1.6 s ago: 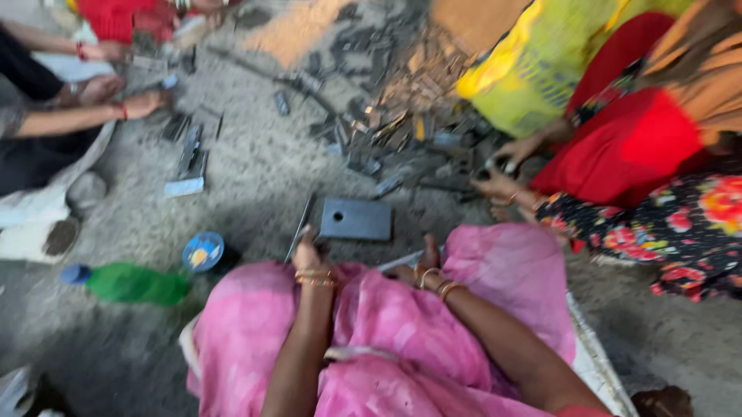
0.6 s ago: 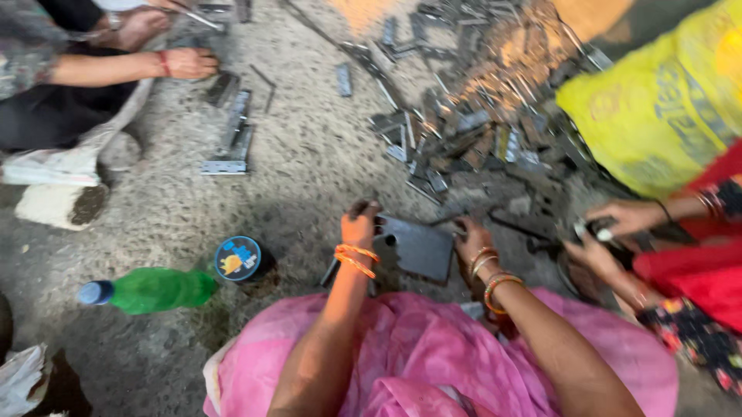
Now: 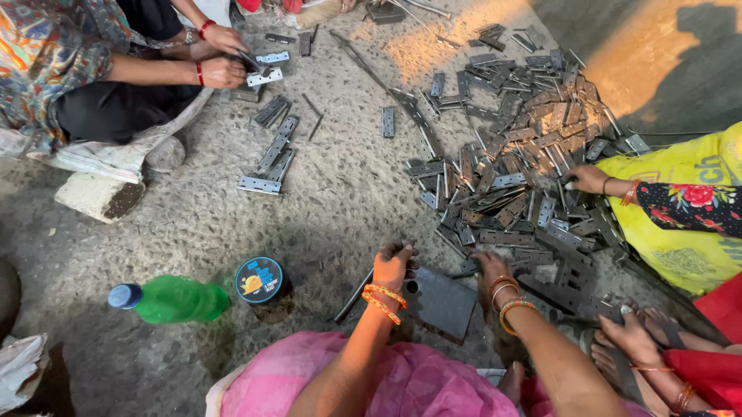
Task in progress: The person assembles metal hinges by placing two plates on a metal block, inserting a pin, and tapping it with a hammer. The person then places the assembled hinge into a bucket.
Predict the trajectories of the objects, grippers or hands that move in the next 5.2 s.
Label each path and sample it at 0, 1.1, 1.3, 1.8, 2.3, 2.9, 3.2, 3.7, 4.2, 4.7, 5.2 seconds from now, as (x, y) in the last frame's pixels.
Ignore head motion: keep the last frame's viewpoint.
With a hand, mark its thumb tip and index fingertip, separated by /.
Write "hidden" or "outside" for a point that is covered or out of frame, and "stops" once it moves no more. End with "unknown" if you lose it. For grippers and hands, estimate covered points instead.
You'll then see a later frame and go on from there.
rectangular metal block with a hole: (438, 302) outside stops
steel hinge: (467, 268) (413, 321) (404, 347) (353, 302) (347, 333) (404, 405) outside outside outside (359, 410) (338, 409)
left hand: (409, 244)/(412, 241) (403, 323)/(398, 287) (410, 356)/(410, 339) (350, 308)/(350, 305) (343, 343)/(332, 338) outside/(379, 415) outside outside outside outside outside
right hand: (474, 271)/(467, 247) (424, 326)/(420, 313) (413, 352)/(411, 339) (429, 360)/(434, 347) (390, 375)/(400, 361) (401, 405)/(399, 396) (409, 416)/(405, 405) outside outside outside outside

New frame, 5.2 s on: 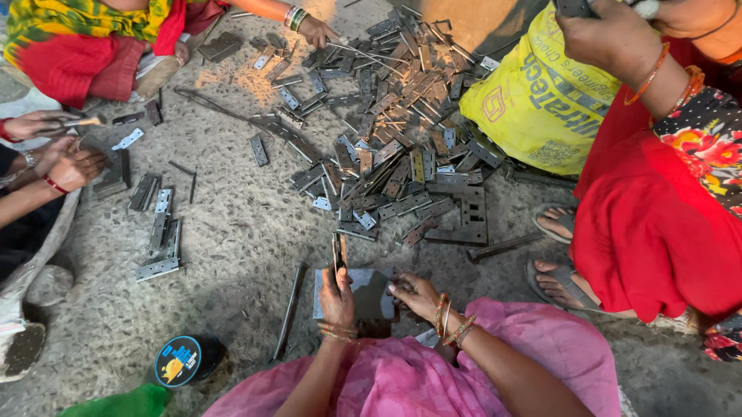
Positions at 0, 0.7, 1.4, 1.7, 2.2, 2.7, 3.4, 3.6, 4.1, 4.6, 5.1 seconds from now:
long steel bolt hammer: (289, 310) (289, 310) (289, 310) (289, 310) (289, 310) (289, 310) (289, 310) (289, 310) (289, 310) (314, 328) (317, 338)
steel hinge: (339, 256) (337, 266) (350, 277) (360, 283) (401, 295) (409, 302) (398, 312) (399, 313) (401, 314) (415, 300) (408, 301)
left hand: (345, 266)/(347, 271) (345, 272)/(348, 276) (353, 289)/(359, 295) (358, 293)/(368, 297) (400, 312)/(402, 320) (400, 313)/(409, 321) (390, 327)/(379, 329) (380, 322)/(370, 321) (372, 322)/(361, 309) (323, 325)/(302, 325) (346, 324)/(325, 310)
right hand: (386, 285)/(386, 278) (387, 297)/(388, 287) (390, 308)/(389, 294) (392, 310)/(391, 296) (402, 289)/(401, 283) (416, 296)/(412, 288) (409, 316)/(410, 283) (410, 317)/(407, 292) (407, 311)/(415, 291) (413, 314)/(421, 298) (402, 312)/(405, 291)

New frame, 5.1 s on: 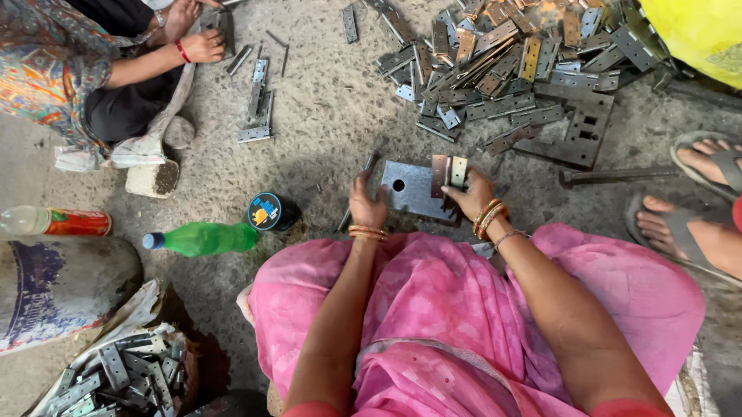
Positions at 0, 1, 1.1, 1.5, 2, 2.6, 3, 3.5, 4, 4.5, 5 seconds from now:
long steel bolt hammer: (359, 189) (357, 189) (357, 190) (363, 182) (417, 173) (421, 178) (399, 183) (418, 177) (435, 189) (435, 187) (443, 188)
left hand: (385, 181)/(368, 164) (344, 212)/(339, 210) (344, 209)/(331, 204) (366, 187)/(361, 193) (403, 204)/(400, 187) (410, 212)/(404, 195) (396, 218)/(392, 203) (406, 213)/(400, 196) (421, 215)/(419, 202) (421, 211)/(418, 199) (426, 215)/(423, 201)

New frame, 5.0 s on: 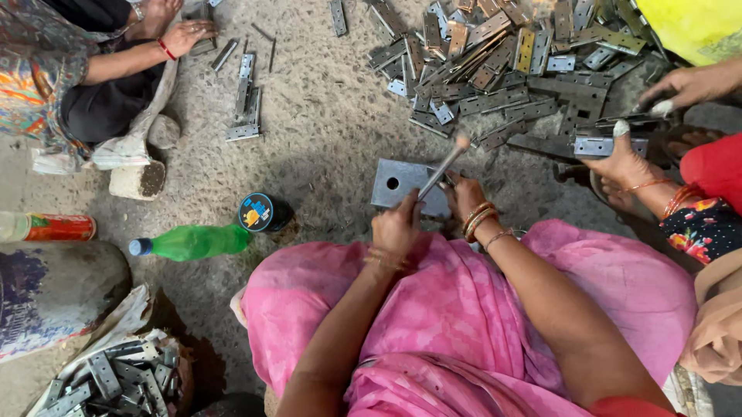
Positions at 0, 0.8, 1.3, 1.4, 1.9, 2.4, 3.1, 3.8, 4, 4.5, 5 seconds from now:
long steel bolt hammer: (435, 178) (429, 183) (427, 179) (418, 176) (430, 181) (427, 180) (424, 183) (403, 182) (358, 196) (371, 189) (363, 223)
steel hinge: (444, 180) (446, 181) (444, 181) (443, 179) (446, 181) (445, 183) (444, 183) (448, 181) (460, 180) (462, 183) (479, 186)
left hand: (418, 206)/(415, 192) (414, 206)/(411, 193) (414, 203)/(411, 193) (407, 198)/(403, 189) (416, 204)/(412, 195) (412, 210)/(410, 196) (413, 207)/(408, 199) (398, 195)/(394, 191) (359, 191)/(368, 190) (387, 193)/(383, 189) (467, 187)/(455, 179)
right hand: (443, 184)/(440, 170) (446, 187)/(441, 173) (444, 187)/(440, 174) (446, 186)/(442, 175) (446, 188)/(443, 175) (449, 191)/(440, 172) (450, 188)/(442, 173) (446, 186)/(449, 181) (452, 180)/(455, 177) (461, 182)/(457, 175) (485, 183)/(475, 177)

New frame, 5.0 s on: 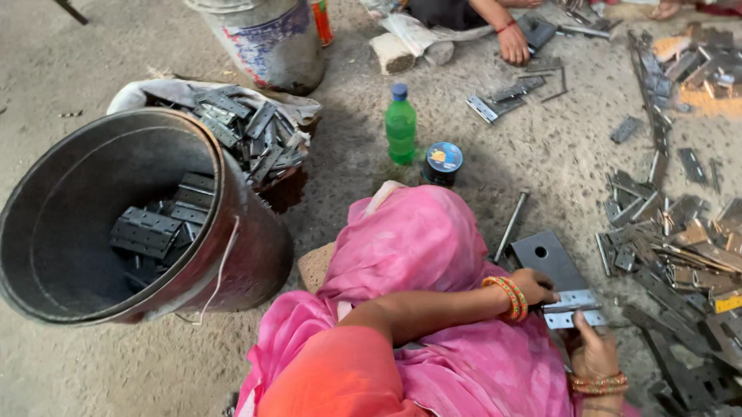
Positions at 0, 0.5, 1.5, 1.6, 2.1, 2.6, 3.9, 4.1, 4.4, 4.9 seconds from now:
steel hinge: (573, 309) (559, 294) hidden hidden hidden hidden hidden hidden hidden hidden
rusty steel hinge: (570, 243) (570, 243) (570, 243) (570, 243) (570, 243) (570, 243) (570, 243) (541, 265) (530, 261) (516, 227)
left hand: (568, 299)/(560, 285) (553, 277)/(547, 267) (407, 159)/(411, 148) (436, 177)/(443, 166) (484, 228)/(490, 223) (511, 255)/(512, 253) (557, 251)/(565, 244) (553, 251)/(558, 248) (540, 260)/(539, 255) (517, 245)/(517, 238)
right hand: (582, 312)/(576, 301) (594, 308)/(571, 299) (561, 321)/(566, 311) (567, 327)/(572, 319) (566, 337)/(569, 329) (554, 311)/(554, 305) (540, 302)/(541, 297) (540, 299)/(542, 294) (541, 302)/(545, 296) (531, 299)/(535, 294)

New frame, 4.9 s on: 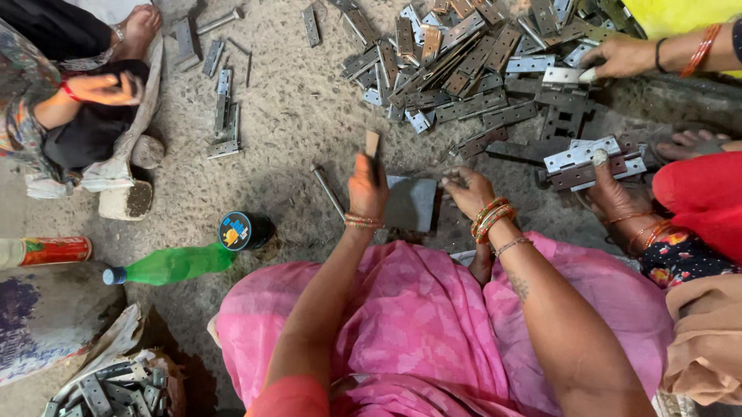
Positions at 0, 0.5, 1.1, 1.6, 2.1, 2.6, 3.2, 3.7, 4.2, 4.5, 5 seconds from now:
rusty steel hinge: (371, 151) (434, 185) (434, 188) (420, 206) (421, 202) (416, 205) stops
dark gray steel hinge: (397, 108) (397, 108) (397, 108) (397, 108) (397, 108) (397, 108) (397, 108) (397, 112) (408, 129) (394, 134) (382, 181)
left hand: (382, 167)/(375, 163) (435, 202)/(423, 194) (424, 203)/(424, 191) (409, 211)/(417, 203) (416, 203)/(417, 193) (405, 196)/(397, 181) (423, 126)/(407, 121) (423, 110)/(401, 118) (414, 128)/(413, 137) (392, 147)/(394, 145) (375, 189)/(370, 181)
right hand: (441, 179)/(440, 171) (433, 186)/(438, 184) (437, 195)/(435, 179) (424, 205)/(415, 188) (429, 199)/(439, 166) (441, 193)/(442, 168) (440, 190)/(439, 168) stops

